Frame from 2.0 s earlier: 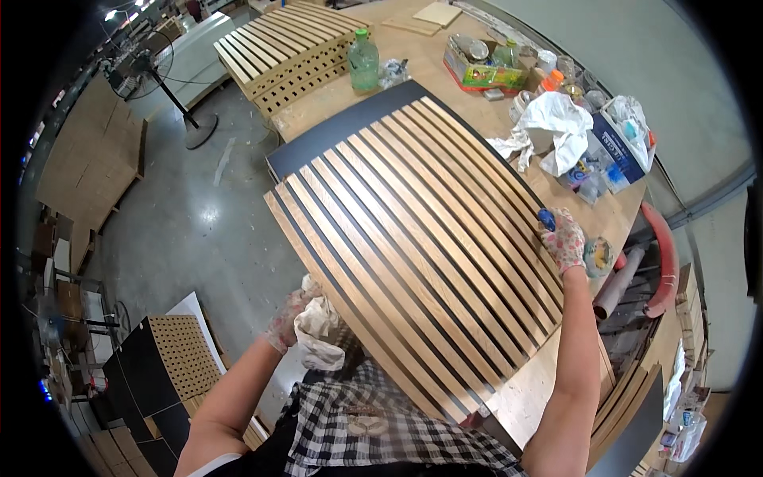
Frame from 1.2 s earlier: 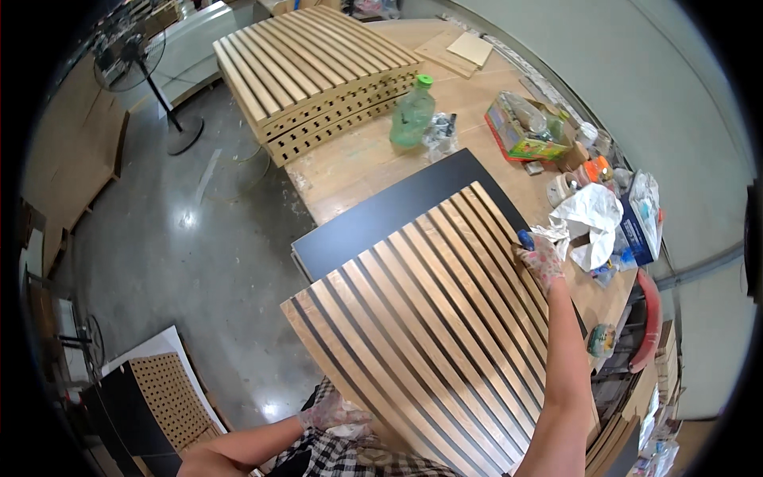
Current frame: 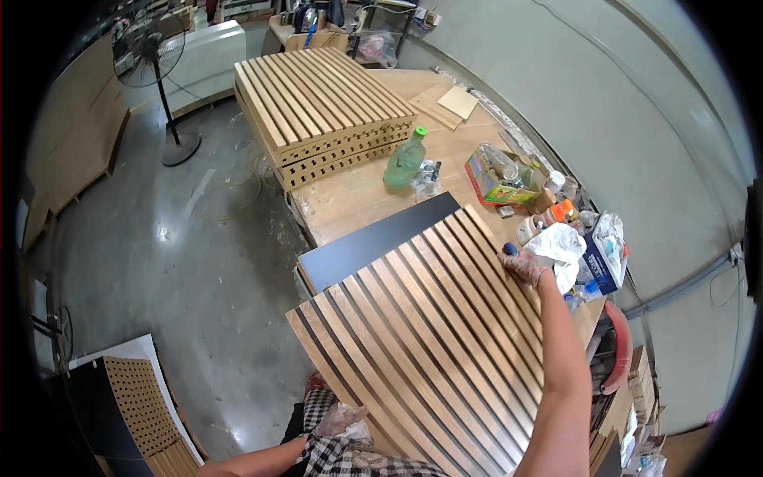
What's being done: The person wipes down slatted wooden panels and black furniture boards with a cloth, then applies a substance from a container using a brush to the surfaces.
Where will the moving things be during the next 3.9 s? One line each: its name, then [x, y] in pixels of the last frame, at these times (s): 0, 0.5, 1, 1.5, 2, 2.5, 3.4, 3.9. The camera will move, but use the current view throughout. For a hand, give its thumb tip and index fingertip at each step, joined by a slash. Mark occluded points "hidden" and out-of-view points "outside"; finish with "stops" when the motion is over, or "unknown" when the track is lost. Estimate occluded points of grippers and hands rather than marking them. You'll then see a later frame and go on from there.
slatted wooden panel with black back: [426, 343] [457, 186] [510, 123] [500, 354] [481, 358] [481, 358] [450, 330] [461, 317]
stained white wiping cloth: [355, 429] [290, 337] [322, 302] [402, 387] [422, 394] [461, 372] [425, 313] [404, 258]
blue-handled chisel: [510, 250] [668, 175] [634, 209] [610, 355] [576, 396] [528, 436] stops
left hand: [344, 399]/[366, 403] [245, 302]/[261, 271] [348, 262]/[336, 234] [438, 435]/[464, 416] [430, 399]/[440, 384] [483, 344]/[477, 340] [398, 251]/[403, 226] [396, 250]/[399, 226]
right hand: [500, 257]/[510, 265] [662, 92]/[648, 84] [664, 190]/[651, 172] [602, 347]/[596, 337] [564, 389]/[565, 386] [522, 437]/[540, 426] [449, 304]/[466, 285] [423, 237]/[430, 221]

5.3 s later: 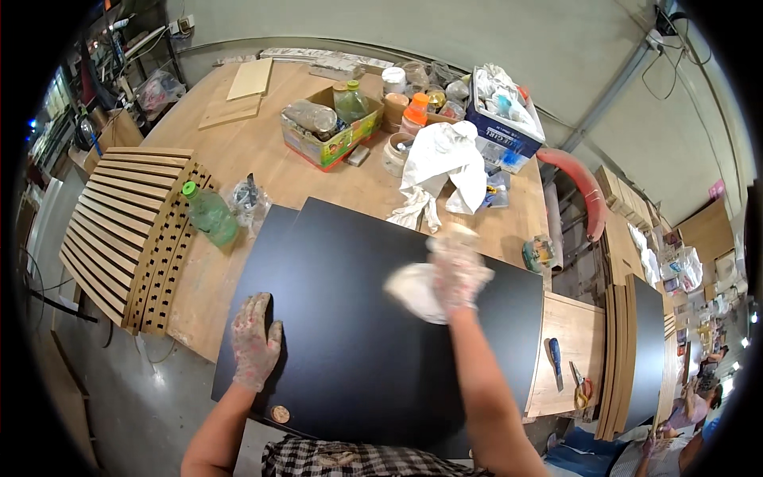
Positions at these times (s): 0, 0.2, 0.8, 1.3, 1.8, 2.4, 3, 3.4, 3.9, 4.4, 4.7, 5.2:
slatted wooden panel with black back: [387, 328] [388, 329] [373, 331] [377, 335] [376, 336] [371, 333] [382, 335] [385, 333] [399, 338] [394, 340] [388, 326] [391, 327]
stained white wiping cloth: [429, 284] [305, 312] [315, 264] [308, 275] [321, 295] [313, 279] [313, 271] [410, 274] [325, 273] [423, 314] [478, 368] [485, 340]
left hand: [277, 325]/[266, 296] [281, 333]/[271, 301] [296, 343]/[280, 303] [290, 343]/[275, 304] [292, 343]/[278, 305] [288, 341]/[274, 302] [296, 343]/[283, 307] [271, 342]/[260, 306] [270, 335]/[266, 303] [255, 321]/[255, 297] [249, 314]/[251, 291] [262, 313]/[262, 290]
right hand: [442, 268]/[449, 247] [313, 301]/[309, 267] [318, 243]/[320, 219] [310, 259]/[310, 231] [322, 273]/[322, 252] [321, 246]/[318, 228] [332, 245]/[331, 227] [426, 260]/[433, 251] [325, 273]/[330, 242] [424, 318]/[435, 291] [484, 365]/[491, 346] [464, 345]/[491, 330]

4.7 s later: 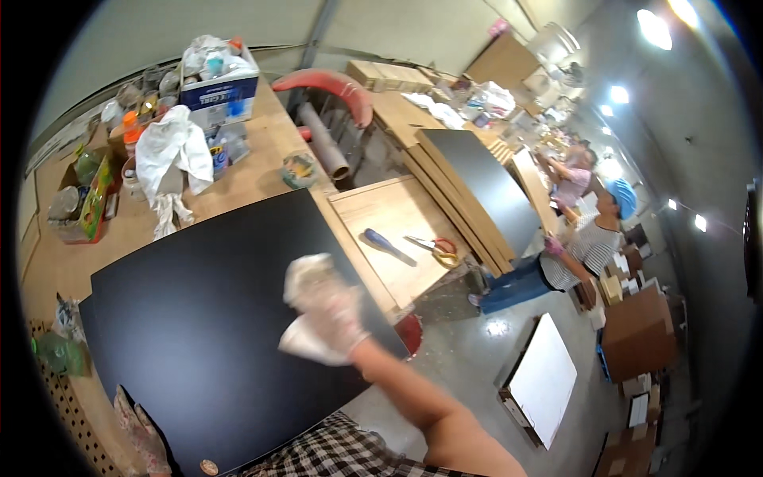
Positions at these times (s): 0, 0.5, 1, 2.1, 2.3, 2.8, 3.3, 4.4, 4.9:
slatted wooden panel with black back: [232, 328] [227, 332] [227, 331] [221, 346] [217, 349] [229, 335] [247, 325] [237, 329] [239, 327]
stained white wiping cloth: [310, 308] [292, 281] [280, 283] [253, 283] [188, 313] [163, 426] [178, 366] [198, 419] [434, 330]
left hand: [134, 406]/[120, 387] [138, 398]/[124, 379] [139, 398]/[125, 380] [140, 394]/[122, 372] [133, 392]/[118, 371] [121, 378]/[114, 356] [119, 370]/[117, 349] [136, 383]/[130, 366] [123, 382]/[116, 361]
right hand: [314, 301]/[304, 281] [279, 298]/[290, 268] [265, 302]/[274, 278] [240, 301]/[245, 269] [184, 338]/[186, 305] [163, 451]/[147, 429] [167, 371]/[167, 341] [223, 447]/[189, 421] [434, 321]/[438, 313]

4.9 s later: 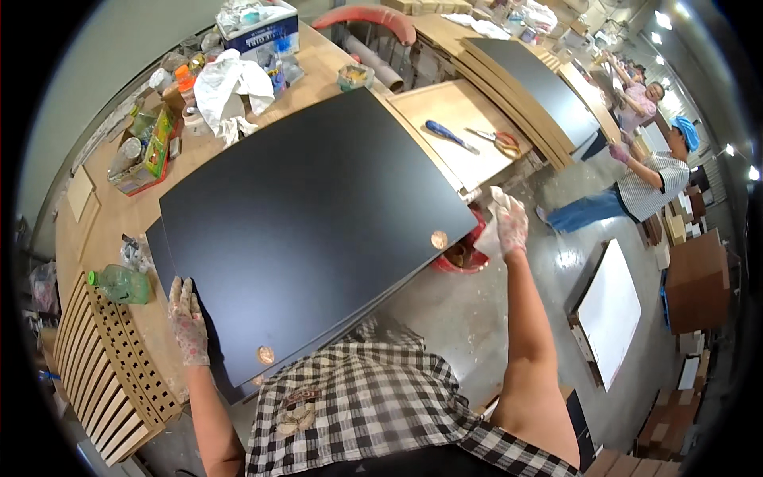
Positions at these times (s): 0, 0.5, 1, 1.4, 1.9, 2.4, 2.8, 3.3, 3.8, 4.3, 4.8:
slatted wooden panel with black back: [304, 227] [316, 218] [345, 193] [347, 191] [318, 208] [298, 214] [296, 219] [301, 225] stops
stained white wiping cloth: [497, 215] [468, 236] [461, 223] [461, 228] [468, 233] [467, 237] [468, 241] [482, 215] [307, 222] [251, 200] [291, 147]
left hand: [185, 299]/[179, 281] [210, 237]/[202, 223] [246, 151]/[236, 136] [239, 148]/[233, 158] [244, 151]/[237, 160] [242, 151]/[236, 164] [244, 151]/[237, 165] [240, 149]/[233, 162] [236, 149]/[229, 163] [235, 156]/[227, 169] [237, 149]/[231, 164]
right hand: [496, 205]/[500, 198] [464, 216]/[470, 208] [462, 214]/[462, 204] [456, 219]/[459, 209] [466, 221]/[463, 211] [462, 226]/[462, 217] [467, 229]/[465, 217] [489, 209]/[492, 193] [313, 257]/[304, 231] [264, 228]/[248, 203] [297, 172]/[287, 148]

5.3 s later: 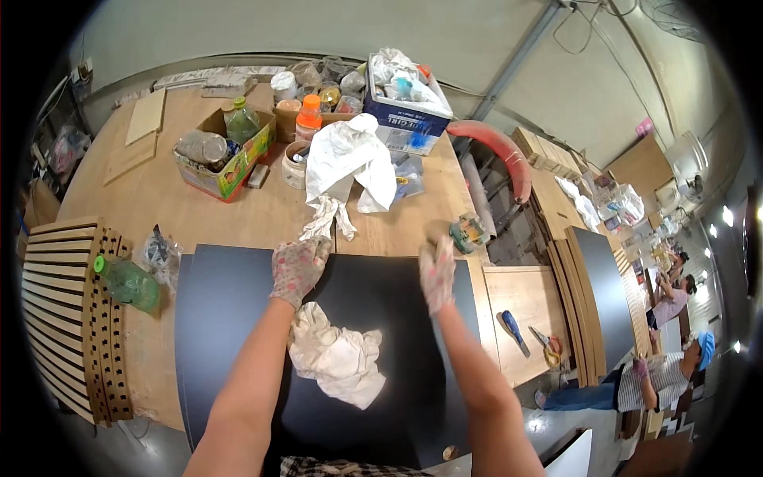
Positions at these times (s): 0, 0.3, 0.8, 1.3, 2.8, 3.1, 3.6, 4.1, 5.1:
slatted wooden panel with black back: [340, 352] [331, 358] [332, 354] [332, 356] [330, 356] [334, 357] [341, 353] [334, 346] [306, 360]
stained white wiping cloth: [337, 358] [337, 358] [337, 358] [337, 358] [337, 358] [337, 358] [318, 357] [328, 339] [216, 389]
gray sanding block: [409, 185] [409, 185] [439, 176] [457, 188] [436, 203] [417, 208] stops
left hand: [327, 246]/[320, 247] [321, 252]/[317, 250] [326, 253]/[321, 250] [322, 253]/[317, 252] [318, 255]/[314, 252] [321, 257]/[317, 253] [326, 258]/[319, 257] [291, 258]/[290, 240] [197, 359]/[192, 335]
right hand: [425, 250]/[432, 237] [417, 194]/[431, 187] [440, 186]/[439, 181] [465, 212]/[451, 202] [441, 216]/[441, 211] [434, 215]/[435, 211] [314, 380]/[300, 348] [327, 355]/[328, 325] [230, 407]/[217, 377]

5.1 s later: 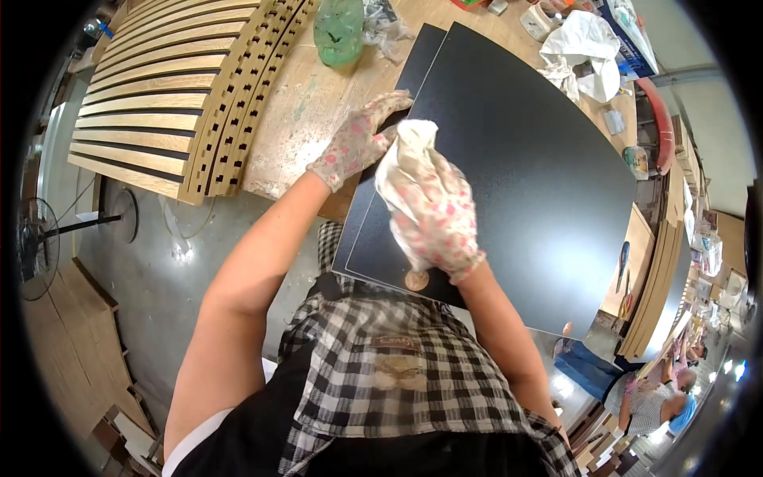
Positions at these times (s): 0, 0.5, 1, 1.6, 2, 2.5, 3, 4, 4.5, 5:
slatted wooden panel with black back: [495, 185] [499, 193] [503, 195] [512, 198] [501, 188] [499, 193] [509, 191] stops
stained white wiping cloth: [409, 173] [500, 241] [509, 286] [551, 313] [588, 329] [572, 204] [555, 200] [572, 205] stops
crumpled clear plastic wrap: [383, 24] [383, 24] [383, 24] [383, 24] [383, 24] [383, 24] [377, 19] [570, 200] [564, 270] [562, 276]
black marker pen: [380, 2] [380, 2] hidden hidden hidden hidden [382, 7] [588, 194] [574, 294] [588, 328]
left hand: [409, 130]/[411, 103] [404, 130]/[406, 104] [391, 116]/[394, 94] [354, 95]/[364, 79] [333, 83]/[333, 71] [333, 97]/[318, 76] [385, 43]/[362, 20] [559, 200]/[590, 156] [546, 305]/[572, 259] [558, 328]/[557, 309]
right hand: [427, 198]/[431, 158] [487, 260]/[501, 236] [493, 304]/[514, 292] [543, 331]/[555, 324] [616, 329]/[619, 324] [591, 238]/[609, 220] [585, 232]/[594, 218] [609, 248]/[620, 237] [574, 272]/[569, 273] [605, 316]/[600, 311]

